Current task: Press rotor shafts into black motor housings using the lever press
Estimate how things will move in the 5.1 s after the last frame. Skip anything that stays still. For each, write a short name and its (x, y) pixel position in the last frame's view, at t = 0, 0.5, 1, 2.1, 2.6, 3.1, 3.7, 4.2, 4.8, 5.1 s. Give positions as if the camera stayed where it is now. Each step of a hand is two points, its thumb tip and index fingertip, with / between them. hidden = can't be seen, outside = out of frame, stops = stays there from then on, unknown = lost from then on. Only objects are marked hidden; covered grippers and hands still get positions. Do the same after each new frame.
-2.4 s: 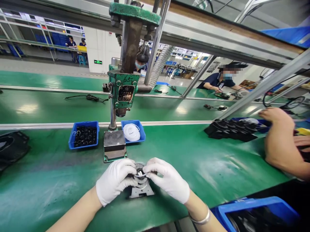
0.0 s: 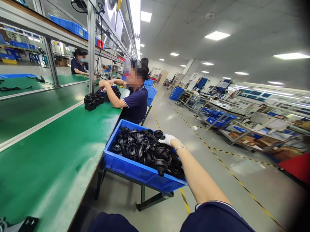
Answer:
black round housing cover with nozzle: hidden (160, 167) (114, 153) (3, 210) outside outside outside hidden hidden hidden
right hand: (160, 139)/(163, 138) (157, 171)/(153, 162) (113, 153)/(111, 143) outside outside outside outside unknown

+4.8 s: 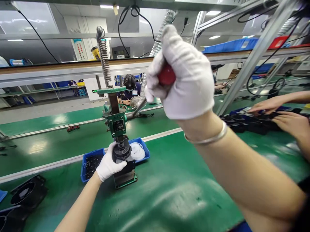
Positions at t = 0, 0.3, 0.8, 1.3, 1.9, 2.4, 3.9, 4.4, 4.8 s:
motor housing with flat mounting foot: (122, 157) (122, 156) (121, 155) (127, 205) (125, 209) (125, 207) (187, 166) (218, 132) (218, 129)
black round housing cover with nozzle: (122, 150) (122, 149) (122, 148) (128, 193) (129, 195) (128, 194) (187, 159) (218, 124) (217, 122)
steel press lever with red knob: (147, 98) (150, 114) (152, 121) (126, 82) stops
left hand: (127, 162)/(119, 143) (127, 162)/(119, 143) (126, 162)/(117, 143) (128, 218)/(127, 180) (127, 225)/(124, 178) (127, 223)/(125, 178) (172, 189)/(172, 178) unknown
right hand: (168, 45)/(156, 86) (206, 85)/(176, 118) (212, 115)/(181, 133) (148, 173)/(142, 155) (135, 203)/(128, 179) (135, 201)/(128, 179) (184, 170)/(190, 154) (214, 130)/(220, 129) (201, 139)/(206, 136)

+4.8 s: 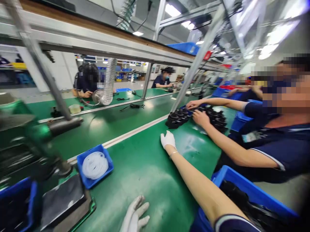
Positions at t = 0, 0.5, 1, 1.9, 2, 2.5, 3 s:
right hand: (161, 134)/(165, 131) (122, 166)/(120, 167) (67, 230)/(84, 210) (70, 222)/(84, 206) (71, 223)/(85, 206) (67, 226)/(84, 206) (63, 230)/(83, 209)

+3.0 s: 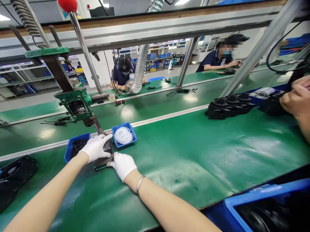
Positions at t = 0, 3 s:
right hand: (106, 162)/(116, 158) (117, 157)/(118, 159)

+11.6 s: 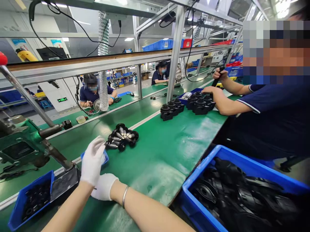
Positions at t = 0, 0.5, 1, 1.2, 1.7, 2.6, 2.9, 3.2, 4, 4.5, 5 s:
metal rotor shaft with black impeller: hidden (120, 130) (121, 132) (120, 132) (82, 174) (72, 205) (72, 206) (69, 209) (69, 207) (72, 216) (76, 228)
right hand: (87, 192)/(90, 187) (116, 129)/(119, 127) (118, 134)/(122, 133) (119, 132)/(123, 131) (67, 189)/(74, 177) (77, 212)/(73, 191) (75, 209)/(72, 191) (73, 205)/(71, 191) (75, 204)/(75, 190) (81, 218)/(71, 208) (80, 231)/outside

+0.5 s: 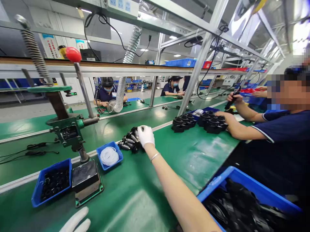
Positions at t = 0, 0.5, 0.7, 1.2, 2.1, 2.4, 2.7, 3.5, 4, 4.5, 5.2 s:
metal rotor shaft with black impeller: (137, 133) (136, 135) (135, 136) (108, 167) (91, 196) (91, 197) (90, 198) (90, 197) (92, 206) (93, 219) (94, 194)
right hand: (135, 131)/(136, 131) (133, 137)/(136, 136) (134, 135)/(138, 134) (95, 178)/(99, 169) (97, 203)/(91, 183) (95, 200)/(91, 182) (96, 195)/(93, 182) (96, 195)/(95, 181) (101, 210)/(94, 197) (99, 223)/(92, 221) (101, 196)/(103, 186)

